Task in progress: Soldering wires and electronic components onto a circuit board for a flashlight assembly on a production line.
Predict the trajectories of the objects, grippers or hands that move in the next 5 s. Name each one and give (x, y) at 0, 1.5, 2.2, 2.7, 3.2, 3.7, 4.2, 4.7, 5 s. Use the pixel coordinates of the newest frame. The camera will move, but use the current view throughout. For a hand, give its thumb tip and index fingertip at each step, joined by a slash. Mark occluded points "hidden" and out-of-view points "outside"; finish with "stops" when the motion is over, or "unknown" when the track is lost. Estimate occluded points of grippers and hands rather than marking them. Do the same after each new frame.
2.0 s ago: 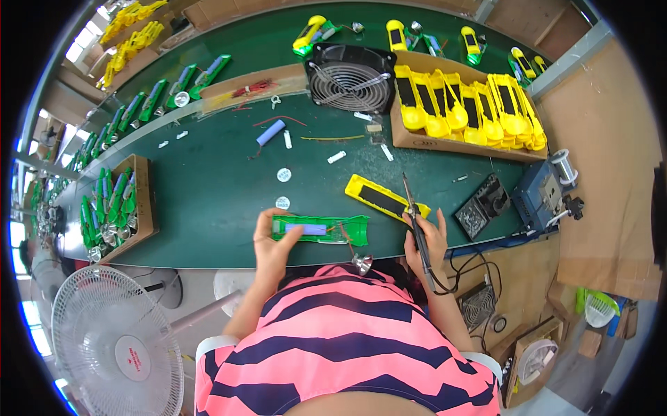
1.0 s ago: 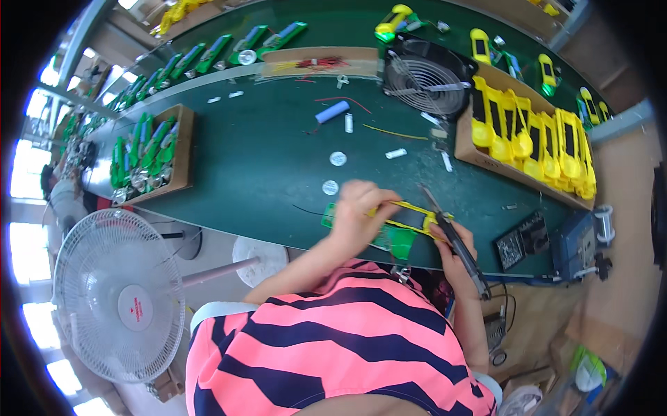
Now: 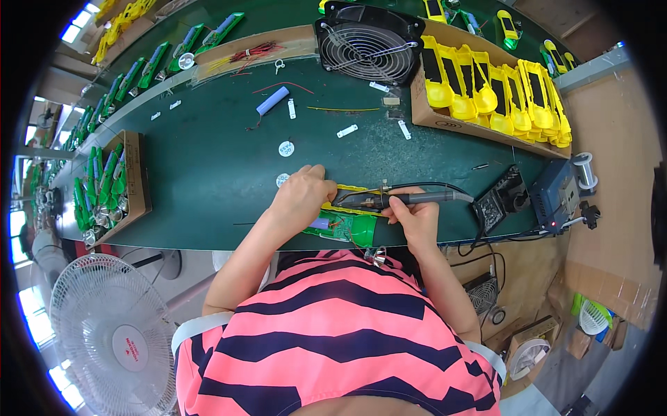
green flashlight housing with battery: (332, 226) (332, 226) (332, 226) (332, 226) (332, 226) (332, 226) (332, 226) (332, 226) (348, 217)
yellow flashlight shell with solar panel: (356, 200) (365, 203) (363, 202) (362, 201) (346, 196) (345, 195) (345, 195) (345, 195) (350, 186)
soldering iron: (409, 199) (429, 214) (429, 213) (429, 213) (420, 213) (430, 199) (431, 204) (385, 222) (394, 215)
left hand: (324, 197)/(326, 197) (320, 197)/(323, 198) (346, 221)/(343, 201) (336, 225)/(339, 221) (354, 204)/(356, 201) (352, 198)/(351, 198) (351, 198)/(351, 198) (352, 201)/(352, 197) (337, 221)/(331, 209)
right hand: (390, 198)/(389, 193) (403, 227)/(409, 199) (403, 226)/(407, 199) (402, 224)/(408, 197) (396, 219)/(401, 200) (417, 200)/(418, 191) (420, 207)/(421, 197) (364, 246)/(379, 205) (372, 237)/(384, 198)

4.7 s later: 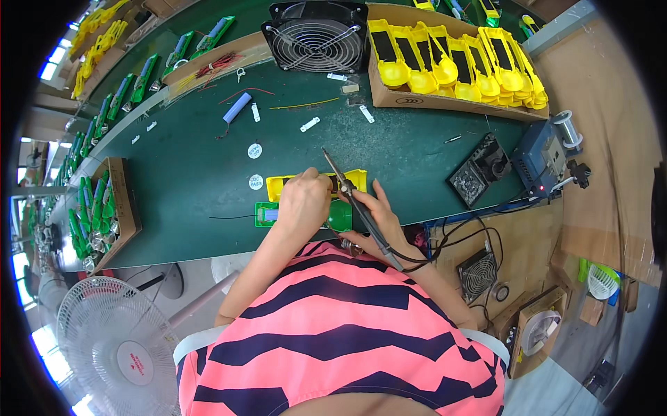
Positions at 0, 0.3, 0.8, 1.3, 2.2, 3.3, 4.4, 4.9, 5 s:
green flashlight housing with battery: (303, 215) (318, 206) (313, 199) stops
yellow flashlight shell with solar panel: (317, 185) (322, 177) (322, 169) stops
soldering iron: (361, 208) (370, 200) (389, 208) (407, 225) (404, 218) (418, 222) (407, 212) (404, 204) (404, 203)
left hand: (326, 191)/(326, 188) (312, 212)/(304, 202) (324, 202)/(317, 191) (324, 203)/(321, 199) (317, 207)/(315, 204) (315, 207)/(309, 197) (315, 218)/(322, 208) stops
right hand: (344, 234)/(352, 191) (351, 224)/(358, 184) (364, 221)/(365, 198) (384, 227)/(389, 214) (382, 218)/(387, 207) (398, 221)/(403, 209) (390, 212)/(392, 203) (386, 207)/(389, 197) (387, 205)/(390, 197)

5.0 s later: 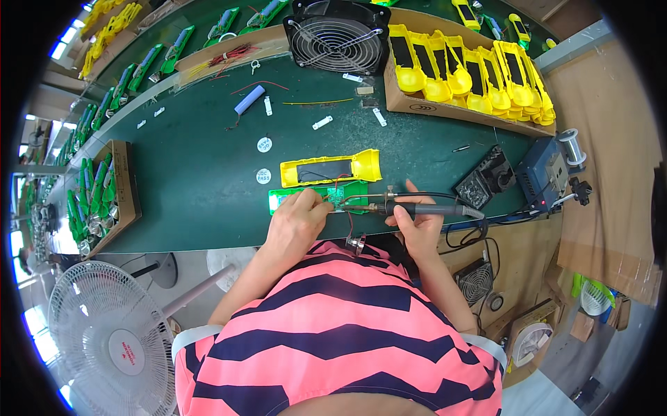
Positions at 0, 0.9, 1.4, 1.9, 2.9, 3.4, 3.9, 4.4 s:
soldering iron: (410, 208) (440, 217) stops
small white LED strip: (268, 105) (268, 105) (268, 105) (261, 121) (263, 194) (274, 195) stops
left hand: (320, 216)/(327, 208) (318, 205)/(325, 198) (266, 108)/(262, 104) (259, 130)/(257, 121) (260, 191)/(256, 187) (272, 195)/(267, 194) (273, 200)/(268, 201) (274, 199)/(267, 201)
right hand: (393, 208)/(396, 201) (430, 216)/(436, 204) stops

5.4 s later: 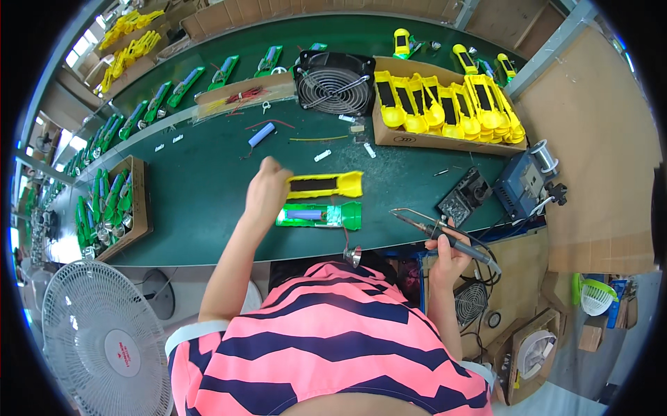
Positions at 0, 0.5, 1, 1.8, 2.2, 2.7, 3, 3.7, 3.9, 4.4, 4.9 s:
green flashlight housing with battery: (319, 215) (313, 167) (261, 55) (275, 49) stops
yellow flashlight shell with solar panel: (321, 185) (302, 153) (255, 52) (269, 47) stops
soldering iron: (448, 239) (470, 223) (483, 214) (509, 123) (533, 140) (417, 210) (381, 215) (373, 208) (374, 209) (400, 221) (398, 222)
green flashlight housing with battery: (269, 60) (269, 60) (269, 60) (295, 162) (303, 223) (307, 227) stops
yellow flashlight shell with solar panel: (484, 101) (484, 101) (484, 101) (484, 101) (495, 111) (366, 191) (339, 212) (332, 213) (333, 213) (338, 215) (339, 214)
left hand: (280, 186)/(287, 175) (271, 173)/(258, 156) (252, 75)/(241, 64) (299, 176)/(343, 147) (317, 242)/(327, 199) (344, 233)/(348, 229) (301, 208)/(302, 205) (303, 212)/(304, 212) stops
right hand: (439, 237)/(445, 229) (464, 221)/(468, 215) (477, 209)/(480, 206) (494, 125)/(506, 109) (517, 133)/(516, 123) (401, 196)/(404, 187) (371, 215)/(374, 201) (362, 207)/(360, 205) (360, 210)/(359, 206) (380, 221)/(384, 209) (372, 235)/(376, 208)

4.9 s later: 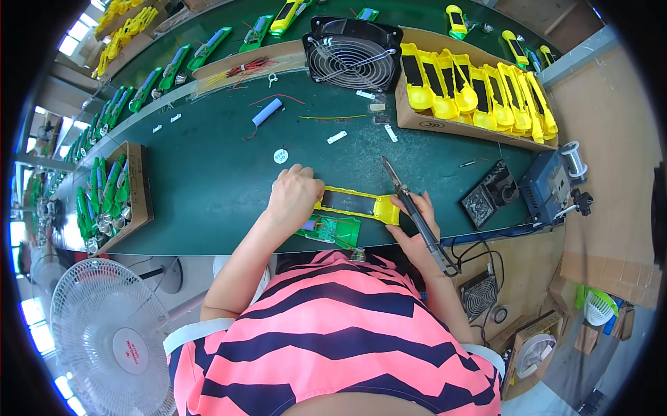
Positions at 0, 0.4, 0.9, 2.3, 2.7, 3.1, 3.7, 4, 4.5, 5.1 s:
soldering iron: (418, 216) (416, 206) (418, 217) (397, 205) (425, 224) (418, 218) (407, 211) (420, 213) (420, 200) (428, 205)
yellow flashlight shell with solar panel: (354, 204) (351, 201) (357, 204) (347, 203) (355, 205) (354, 206) (351, 197) (343, 187) stops
left hand: (312, 197)/(313, 196) (395, 285)/(418, 268) (311, 227)/(311, 198) (314, 201)/(316, 200) (313, 199)/(313, 199) (315, 196)/(316, 192) (346, 219)/(349, 215) (343, 201)/(344, 198) stops
right hand: (389, 227)/(395, 199) (390, 228)/(400, 200) (390, 230)/(398, 203) (384, 204)/(385, 198) (404, 227)/(416, 207) (392, 229)/(407, 201) (384, 218)/(394, 190) (393, 213)/(397, 198) (405, 201)/(406, 195) (413, 206)/(414, 198)

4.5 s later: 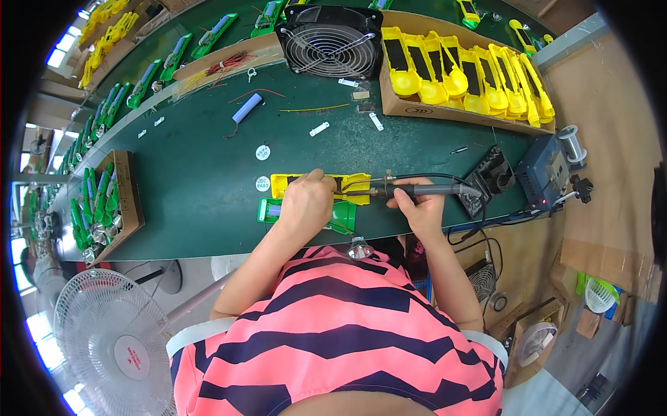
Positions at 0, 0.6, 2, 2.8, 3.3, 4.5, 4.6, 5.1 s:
soldering iron: (410, 189) (418, 195) (363, 210) (395, 231) (401, 226) (409, 227) stops
left hand: (327, 191)/(328, 190) (327, 191)/(328, 191) (326, 195)/(323, 189) (314, 212)/(312, 208) (316, 213)/(313, 210) (294, 205)/(292, 198) (256, 213)/(256, 200) (309, 222)/(310, 214)
right hand: (393, 191)/(395, 184) (402, 196)/(404, 187) (343, 235)/(358, 186) (372, 231)/(373, 217) (382, 226)/(389, 214) (390, 226)/(397, 215) (390, 226)/(397, 215) (394, 221)/(397, 211)

